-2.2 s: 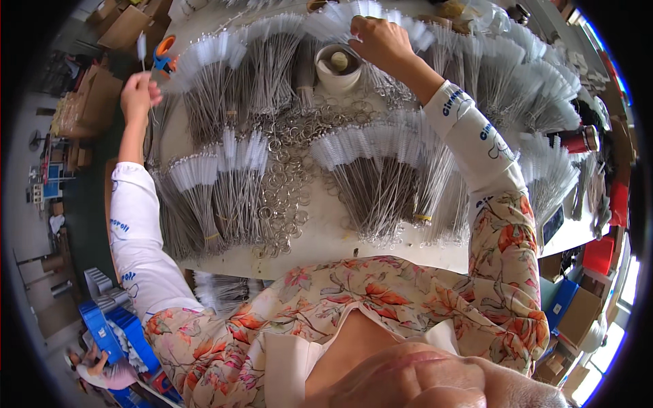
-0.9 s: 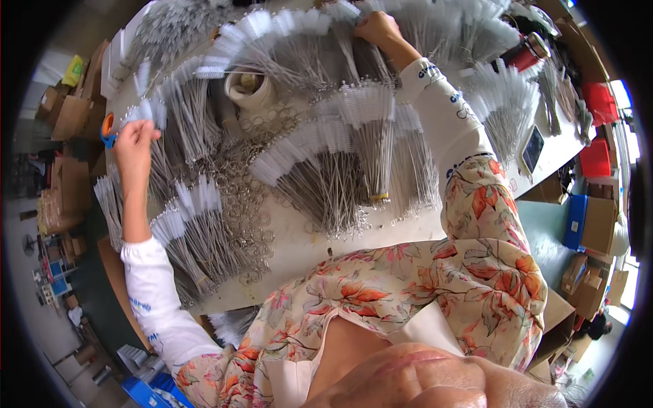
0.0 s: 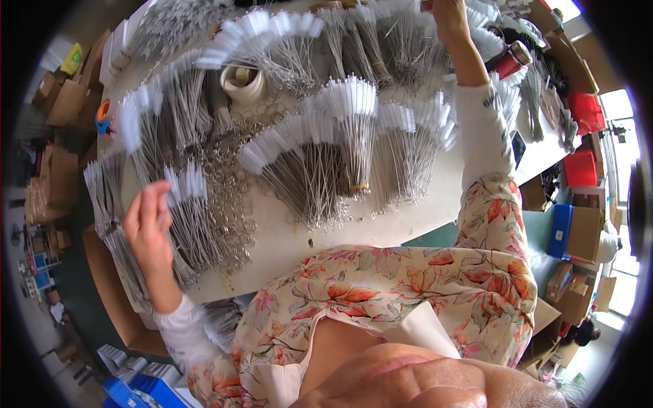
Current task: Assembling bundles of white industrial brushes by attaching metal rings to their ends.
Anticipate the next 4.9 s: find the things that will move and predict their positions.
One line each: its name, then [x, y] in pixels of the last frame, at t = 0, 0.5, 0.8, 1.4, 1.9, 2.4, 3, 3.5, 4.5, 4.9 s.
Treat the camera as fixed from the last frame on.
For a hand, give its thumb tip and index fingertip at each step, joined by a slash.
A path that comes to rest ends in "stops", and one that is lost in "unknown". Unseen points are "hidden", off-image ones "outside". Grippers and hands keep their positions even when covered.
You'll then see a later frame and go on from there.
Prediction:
bunch of white wire brushes: [141, 173] [246, 218] [309, 211] [342, 248] [375, 216] [286, 227] [286, 226] [285, 223] [298, 236] [305, 231]
metal ring: hidden hidden hidden hidden hidden [257, 198] [261, 219] [263, 208] [270, 212] [266, 213]
left hand: [149, 191]/[164, 185] [243, 182]/[240, 175] [288, 228]/[279, 215] [321, 268]/[315, 256] [230, 172]/[225, 172] [251, 216]/[252, 212] [254, 238]/[246, 223] [256, 230]/[247, 217] [261, 235]/[253, 222] [256, 239]/[248, 221]
right hand: outside [289, 149]/[271, 150] [290, 167]/[277, 175] [323, 256]/[330, 260] [341, 217]/[341, 216] [270, 237]/[268, 232] [272, 233]/[269, 231] [265, 228]/[266, 225] [272, 233]/[268, 229] [274, 240]/[270, 236]

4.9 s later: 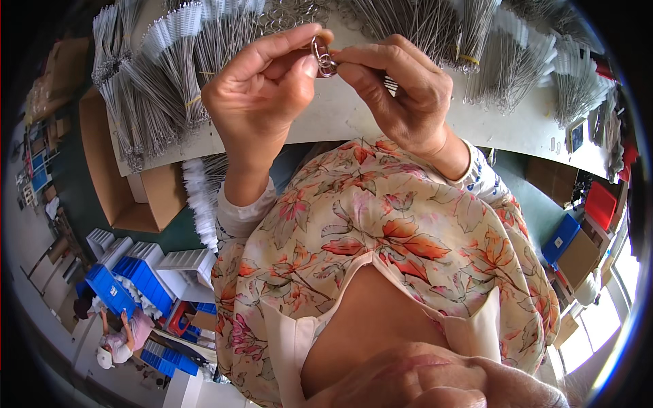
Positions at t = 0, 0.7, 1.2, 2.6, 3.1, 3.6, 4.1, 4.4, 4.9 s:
bunch of white wire brushes: [386, 82] [390, 88] [369, 102] [378, 101] stops
metal ring: [319, 51] [320, 58] hidden [286, 113] [286, 113] [286, 113] hidden hidden hidden
bunch of white wire brushes: hidden hidden hidden outside [532, 56] [564, 73] [523, 2] [345, 53] [442, 81]
left hand: [311, 62]/[309, 28] [310, 64]/[317, 36] [220, 23]/[210, 25] [120, 90]/[122, 89] [140, 52]/[152, 43] [156, 44]/[171, 35] [407, 11]/outside [381, 13]/outside [428, 161]/outside
right hand: [342, 71]/[342, 59] [348, 68]/[333, 52] [316, 113]/[300, 106] outside [522, 57]/[526, 59] [568, 73]/[567, 74] [531, 12]/outside [448, 11]/[418, 6] [379, 68]/[371, 68]

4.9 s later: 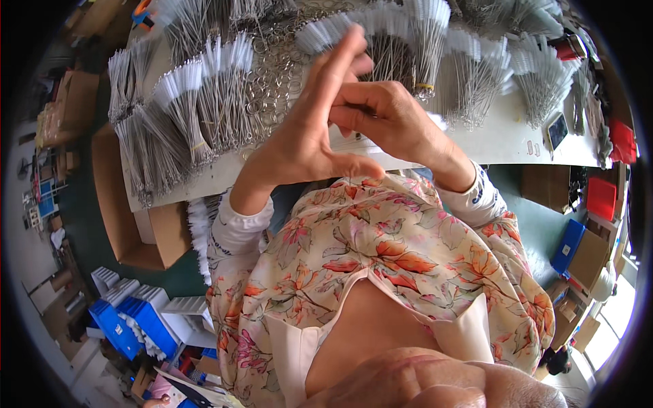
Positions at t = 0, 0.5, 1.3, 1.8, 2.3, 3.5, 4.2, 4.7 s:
bunch of white wire brushes: [350, 143] [350, 143] [301, 144] [321, 126] [321, 141] hidden hidden hidden
metal ring: hidden hidden [287, 141] [295, 103] [284, 109] hidden hidden hidden
bunch of white wire brushes: [393, 114] [436, 147] [355, 147] [327, 98] [318, 103] hidden hidden hidden
left hand: [382, 184]/[358, 38] [334, 148]/[328, 138] [274, 136]/[285, 129] [286, 109]/[282, 78] [280, 102]/[275, 90] [182, 240]/[187, 235] [258, 227]/[258, 229] [96, 87]/[104, 85]
right hand: [338, 114]/[333, 115] [401, 149]/[398, 150] [318, 157]/[317, 156] [309, 99]/[301, 104] [304, 107]/[299, 103] [270, 170]/[269, 167] [295, 164]/[295, 164] [382, 38]/[370, 35]

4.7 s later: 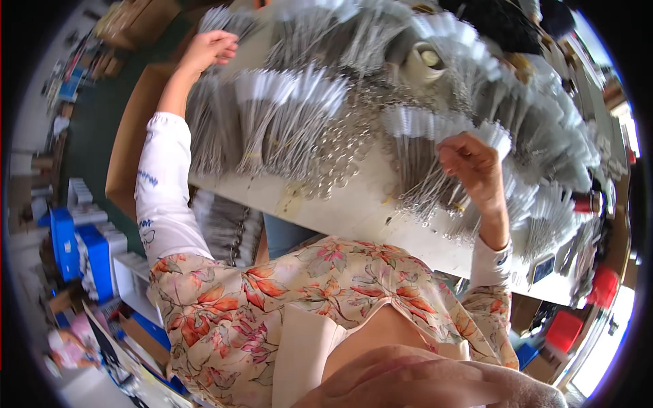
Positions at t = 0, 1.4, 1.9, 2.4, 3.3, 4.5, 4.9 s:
bunch of white wire brushes: hidden [330, 10] [332, 26] [311, 52] [321, 147] [410, 210] [394, 232]
left hand: [231, 37]/[235, 40] [342, 24]/[325, 28] [337, 33]/[333, 39] [320, 60]/[337, 71] [322, 156]/[336, 171] [404, 208]/[414, 196] [378, 258]/[395, 210]
right hand: [445, 154]/[439, 148] [499, 91]/[501, 89] [495, 88]/[497, 88] [491, 85]/[494, 86] [551, 138]/[555, 144] [441, 162]/[428, 155] [387, 228]/[382, 229]

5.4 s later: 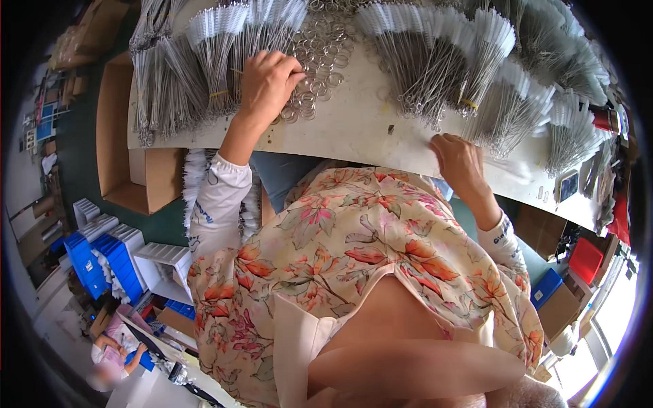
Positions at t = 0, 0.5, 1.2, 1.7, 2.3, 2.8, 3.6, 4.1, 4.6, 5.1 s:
bunch of white wire brushes: [469, 155] [393, 103] [441, 109] [408, 92] [420, 103] [412, 102] [394, 120] [388, 123] [389, 122] [388, 132]
metal ring: hidden [306, 61] [346, 91] [355, 84] [352, 86] [344, 88] [334, 92] [337, 89] [338, 88] [334, 97]
left hand: [301, 74]/[298, 68] [306, 48]/[311, 51] [352, 93]/[363, 67] [354, 98]/[366, 67] [353, 93]/[367, 64] [352, 96]/[361, 64] [344, 101]/[349, 67] [339, 92]/[354, 68] [336, 95]/[345, 65] [332, 95]/[343, 72]
right hand: [432, 149]/[435, 149] [380, 89]/[374, 91] [374, 121]/[373, 109] [391, 81]/[389, 73] [387, 80]/[391, 66] [379, 75]/[388, 66] [373, 88]/[360, 91] [367, 87]/[354, 90] [371, 88]/[356, 95] [362, 108]/[351, 105]

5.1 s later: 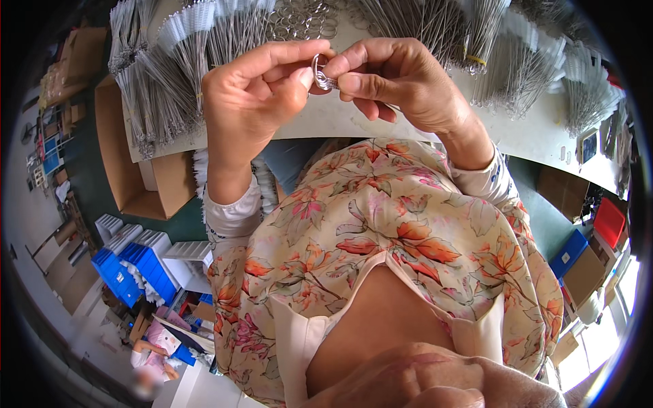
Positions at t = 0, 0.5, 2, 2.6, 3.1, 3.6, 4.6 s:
metal ring: [320, 71] [313, 95] [313, 95] [313, 95] hidden hidden [323, 92]
bunch of white wire brushes: hidden hidden [544, 46] [574, 78] outside [433, 56] [473, 129]
left hand: [308, 72]/[315, 44] [237, 31]/[228, 37] [125, 77]/[126, 72] [151, 58]/[163, 52] [416, 17]/outside [401, 67]/[409, 34] [319, 91]/[309, 96]
right hand: [343, 82]/[331, 80] [396, 16]/[395, 10] [538, 53]/[542, 58] [573, 82]/[573, 82] outside outside [437, 120]/[436, 114]

